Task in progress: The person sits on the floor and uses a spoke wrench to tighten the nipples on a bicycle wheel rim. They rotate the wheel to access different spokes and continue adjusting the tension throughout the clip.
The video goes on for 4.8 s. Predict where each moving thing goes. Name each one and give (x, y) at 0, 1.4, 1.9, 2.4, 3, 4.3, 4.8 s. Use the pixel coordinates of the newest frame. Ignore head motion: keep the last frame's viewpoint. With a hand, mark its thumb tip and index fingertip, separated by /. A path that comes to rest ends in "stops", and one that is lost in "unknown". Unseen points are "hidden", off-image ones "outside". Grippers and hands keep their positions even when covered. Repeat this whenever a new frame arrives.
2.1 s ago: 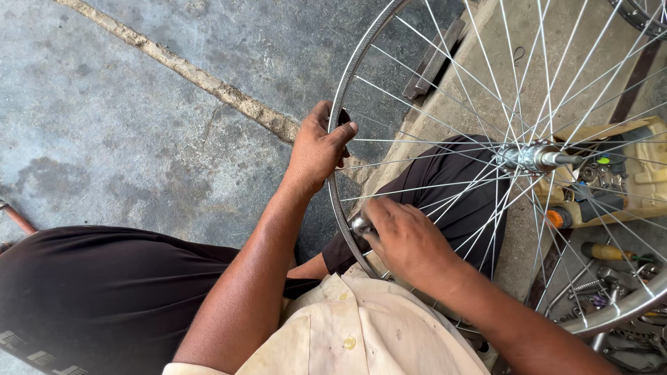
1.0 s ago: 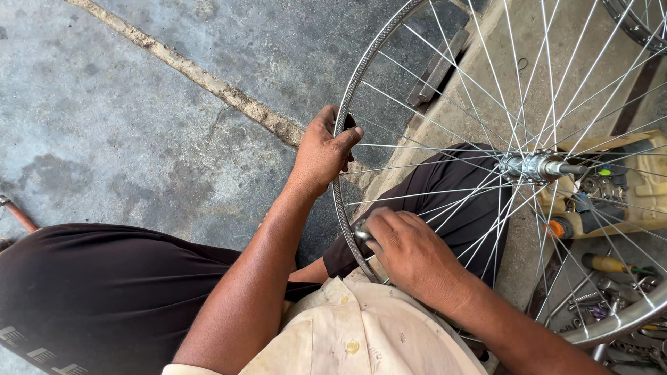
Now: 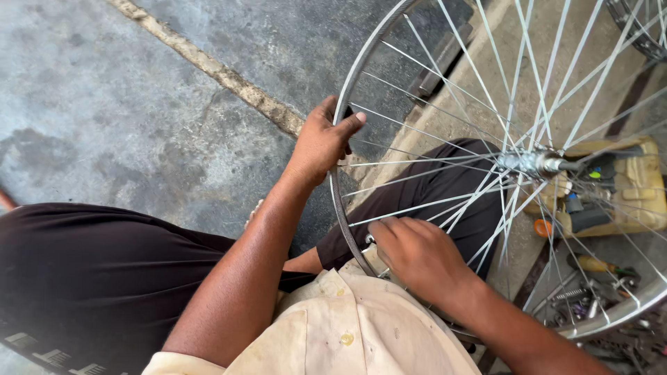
round metal spoke wrench: (371, 240) (359, 223) (358, 226) (363, 228) (375, 232) (360, 218) (359, 219)
left hand: (366, 118)/(352, 111) (365, 122)/(354, 113) (363, 123)/(353, 114) (364, 124)/(355, 116) (362, 117)/(354, 119) (368, 120)/(358, 124) (368, 122)/(358, 125)
right hand: (380, 248)/(375, 227) (364, 246)/(365, 225) (360, 251)/(362, 223) (367, 245)/(367, 217) (378, 254)/(376, 233) (363, 238)/(363, 215) (362, 228)/(368, 208)

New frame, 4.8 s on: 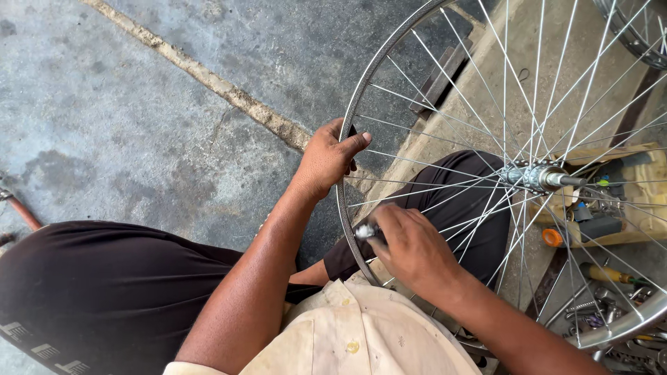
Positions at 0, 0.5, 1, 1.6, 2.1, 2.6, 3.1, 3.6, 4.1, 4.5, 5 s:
silver spoked bicycle wheel: (528, 176) (529, 175) (529, 175) (530, 177) (527, 174) (529, 175) (528, 176) (528, 174) (522, 166) (521, 168) (514, 169)
left hand: (371, 136)/(362, 139) (370, 136)/(363, 137) (370, 136)/(361, 136) (368, 138)/(360, 138) (367, 136)/(360, 136) (369, 136)/(360, 139) (366, 135)/(359, 139) (368, 136)/(359, 137) (362, 127)/(351, 129) (364, 128)/(349, 118) (362, 132)/(353, 123)
right hand: (367, 240)/(373, 220) (368, 242)/(371, 213) (373, 241)/(367, 209) (374, 229)/(365, 214) (368, 241)/(366, 222) (377, 234)/(362, 209) (371, 245)/(368, 223) (367, 245)/(363, 224) (389, 255)/(373, 244) (403, 229)/(391, 210) (367, 246)/(367, 227)

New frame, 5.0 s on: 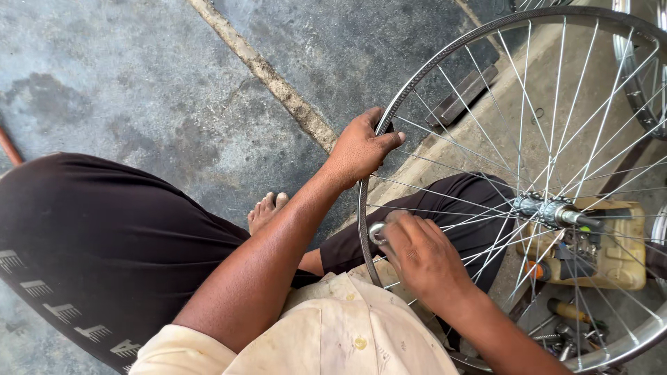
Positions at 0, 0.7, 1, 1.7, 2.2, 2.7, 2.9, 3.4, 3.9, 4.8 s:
round metal spoke wrench: (378, 233) (377, 238) (380, 238) (378, 240) (379, 240) (378, 239) (376, 240) (386, 266) (398, 241) (383, 251)
right hand: (384, 250)/(389, 231) (380, 251)/(381, 223) (380, 248)/(388, 219) (393, 235)/(383, 215) (391, 235)/(385, 212) (389, 236)/(383, 218) (380, 256)/(382, 226) (392, 284)/(388, 274) (410, 254)/(402, 239) (381, 265)/(388, 236)

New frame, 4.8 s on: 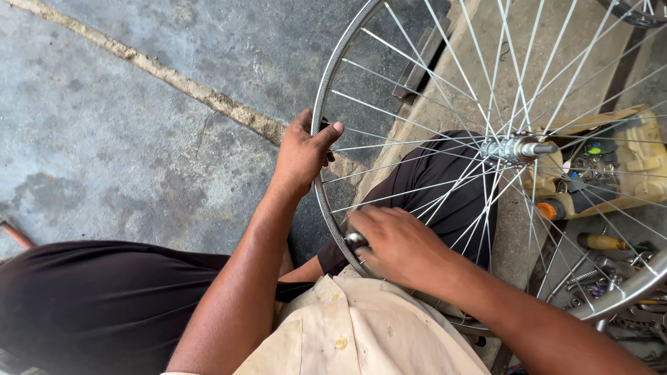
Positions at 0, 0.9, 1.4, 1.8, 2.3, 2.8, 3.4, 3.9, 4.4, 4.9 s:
silver spoked bicycle wheel: (508, 149) (504, 150) (505, 150) (501, 150) (501, 152) (501, 151) (499, 153) (498, 148) (491, 151) (488, 153)
round metal spoke wrench: (355, 241) (351, 241) (352, 240) (349, 241) (349, 243) (352, 237) (352, 242) (346, 237) (341, 232) (337, 238)
right hand: (360, 255)/(354, 225) (356, 252)/(350, 220) (358, 255)/(354, 225) (357, 251)/(351, 223) (362, 239)/(357, 224) (365, 240)/(356, 218) (369, 251)/(367, 239) (391, 224)/(383, 207) (351, 234)/(346, 216) (346, 246)/(341, 223)

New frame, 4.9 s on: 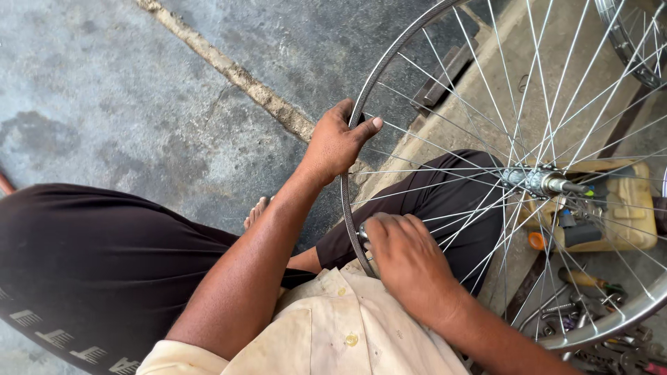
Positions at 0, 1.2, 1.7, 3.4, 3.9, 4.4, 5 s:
silver spoked bicycle wheel: (530, 180) (543, 182) (541, 183) hidden hidden hidden (434, 68)
round metal spoke wrench: (364, 233) (368, 205) (365, 209) hidden hidden hidden (285, 149)
left hand: (382, 122)/(364, 126) (361, 98)/(357, 141) (346, 92)/(357, 139) unknown
right hand: (370, 244)/(371, 219) (373, 219)/(370, 202) (369, 230)/(374, 209) (272, 195)/(260, 157) (257, 182)/(242, 143) (239, 177)/(222, 135) (290, 163)/(271, 128)

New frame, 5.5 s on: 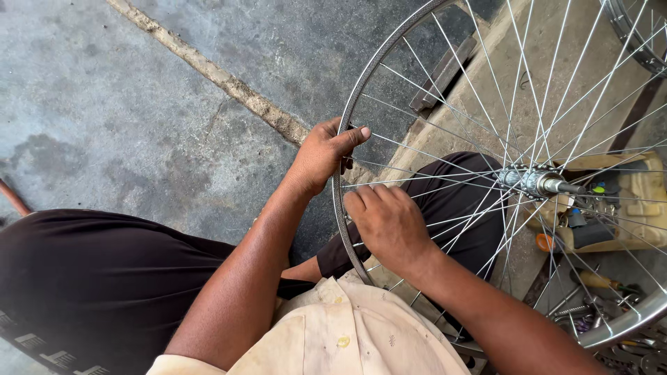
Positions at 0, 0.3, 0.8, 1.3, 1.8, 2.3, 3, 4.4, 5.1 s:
silver spoked bicycle wheel: (527, 180) (542, 207) (545, 217) (547, 211) (542, 207) (540, 212) (534, 215) (534, 210) (532, 209)
round metal spoke wrench: (343, 219) (369, 225) (373, 233) (376, 234) (380, 235) (372, 220) stops
left hand: (368, 130)/(362, 139) (391, 146)/(383, 155) (398, 151)/(388, 159) (393, 148)/(383, 159) (390, 138)/(379, 159) (396, 142)/(381, 161) (393, 146)/(382, 162) stops
right hand: (356, 210)/(354, 201) (377, 237)/(377, 217) (375, 243)/(376, 211) (378, 228)/(374, 216) (396, 257)/(383, 237) (378, 213)/(381, 209) (370, 238)/(377, 214) (368, 230)/(379, 207) (368, 237)/(370, 205)

